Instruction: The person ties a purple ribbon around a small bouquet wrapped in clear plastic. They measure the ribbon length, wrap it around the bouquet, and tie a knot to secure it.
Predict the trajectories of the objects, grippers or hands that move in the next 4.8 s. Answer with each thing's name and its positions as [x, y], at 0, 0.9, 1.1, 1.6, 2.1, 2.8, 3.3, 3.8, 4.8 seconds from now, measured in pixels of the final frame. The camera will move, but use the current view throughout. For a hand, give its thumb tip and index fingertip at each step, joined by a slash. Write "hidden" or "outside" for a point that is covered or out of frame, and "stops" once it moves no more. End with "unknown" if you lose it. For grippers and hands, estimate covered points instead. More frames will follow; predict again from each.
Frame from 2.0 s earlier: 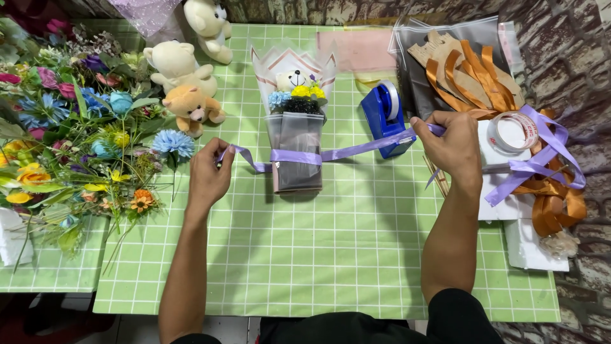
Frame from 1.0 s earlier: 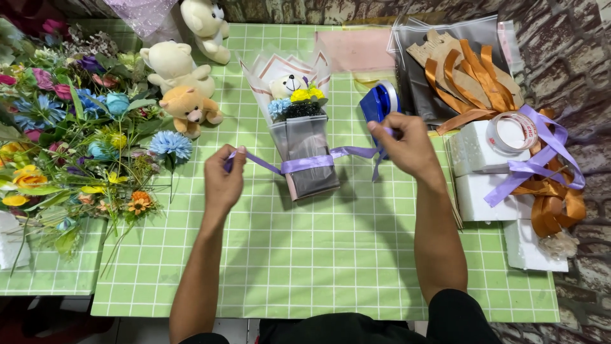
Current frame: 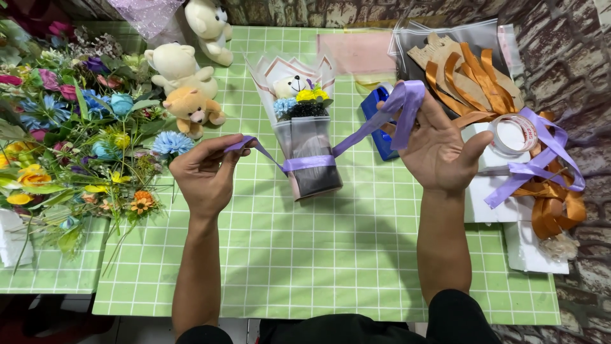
left hand: [242, 145]/[239, 137] [273, 182]/[260, 167] [269, 194]/[266, 183] [245, 190]/[257, 188] [248, 196]/[249, 183] [205, 145]/[210, 141] [256, 114]/[285, 97] [257, 103]/[285, 96] [272, 179]/[273, 183]
right hand: [493, 140]/[413, 86] [333, 188]/[326, 170] [316, 195]/[310, 182] [309, 182]/[313, 187] [316, 191]/[314, 184] [360, 158]/[357, 153] [364, 86]/[369, 80] [358, 90]/[353, 80] [291, 193]/[293, 189]

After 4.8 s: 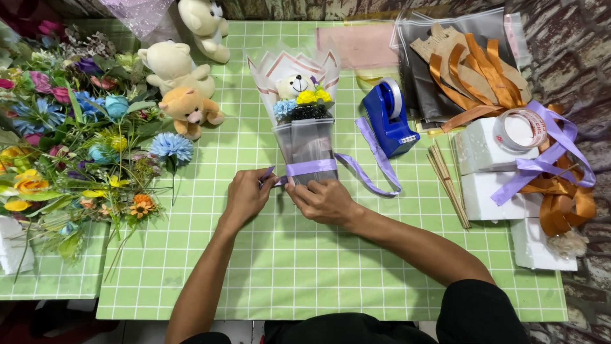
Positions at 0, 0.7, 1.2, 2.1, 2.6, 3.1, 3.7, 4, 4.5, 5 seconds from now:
purple satin ribbon: [311, 166] [315, 167] [315, 167] [313, 167] [315, 167] [315, 169] [319, 169] [323, 168] stops
left hand: [273, 181]/[274, 185] [260, 186]/[256, 193] [184, 136]/[208, 133] [207, 165]/[192, 170] [214, 164]/[211, 165] [277, 113]/[270, 112] [320, 116]/[315, 119] [337, 128]/[333, 127] [333, 132]/[326, 109] [341, 156]/[337, 136]
right hand: [293, 195]/[294, 191] [303, 193]/[304, 196] [356, 191]/[354, 175] [391, 184]/[392, 186] [389, 171]/[396, 176] [355, 105]/[352, 111] [334, 106]/[330, 108] [316, 126]/[319, 125] [321, 151]/[319, 146] [326, 122]/[320, 114]

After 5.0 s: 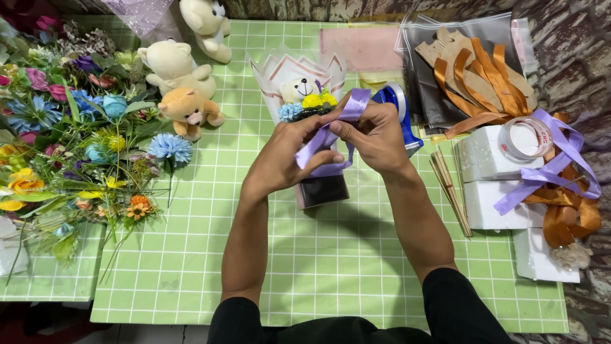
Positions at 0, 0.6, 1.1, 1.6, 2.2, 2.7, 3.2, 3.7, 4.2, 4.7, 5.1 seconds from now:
purple satin ribbon: [327, 168] [317, 171] stops
left hand: [342, 158]/[338, 137] [284, 103]/[287, 113] [222, 97]/[239, 92] [221, 112]/[211, 94] [280, 184]/[279, 182] [281, 175]/[278, 182] [270, 165]/[267, 183] [308, 188]/[289, 171] [302, 185]/[290, 192] [293, 181]/[294, 177] [297, 182]/[293, 178]
right hand: [328, 122]/[322, 114] [344, 141]/[339, 135] [351, 138]/[346, 138] [399, 121]/[399, 98] [355, 164]/[357, 166] [354, 167]/[355, 167] [361, 161]/[372, 174] [345, 170]/[352, 173] [334, 172]/[348, 178] [335, 182]/[351, 182] [343, 176]/[353, 180]

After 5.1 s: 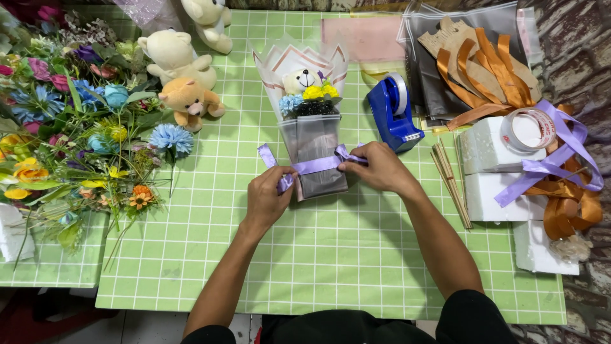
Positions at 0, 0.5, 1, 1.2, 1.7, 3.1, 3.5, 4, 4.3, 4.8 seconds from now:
left hand: [297, 176]/[293, 172] [309, 183]/[292, 166] [309, 184]/[293, 164] [291, 175]/[273, 173] [243, 145]/[241, 165] [234, 126]/[228, 136] [234, 133]/[228, 149] [274, 132]/[280, 136] [310, 135]/[315, 135] [280, 105]/[331, 132]
right hand: [343, 170]/[353, 174] [341, 161]/[343, 158] [341, 157]/[349, 158] [350, 168]/[356, 160] [394, 149]/[402, 159] [409, 154]/[420, 158] [414, 162]/[429, 166] [381, 127]/[381, 146] [356, 159]/[324, 96] [322, 150]/[311, 151]

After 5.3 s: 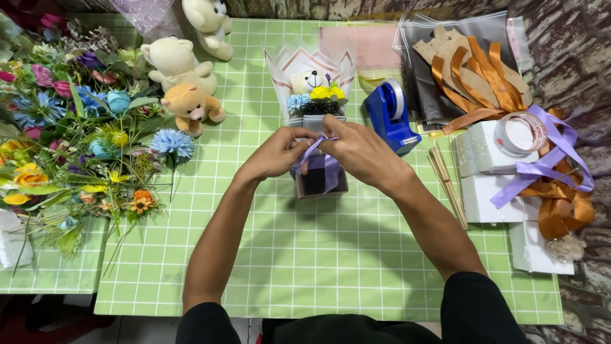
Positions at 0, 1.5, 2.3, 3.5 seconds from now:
left hand: [312, 142]/[324, 143] [298, 163]/[298, 162] [297, 157]/[287, 167] [298, 169]/[301, 165]
right hand: [336, 146]/[327, 156] [338, 165]/[334, 160] [344, 153]/[342, 150] [342, 160]/[344, 156]

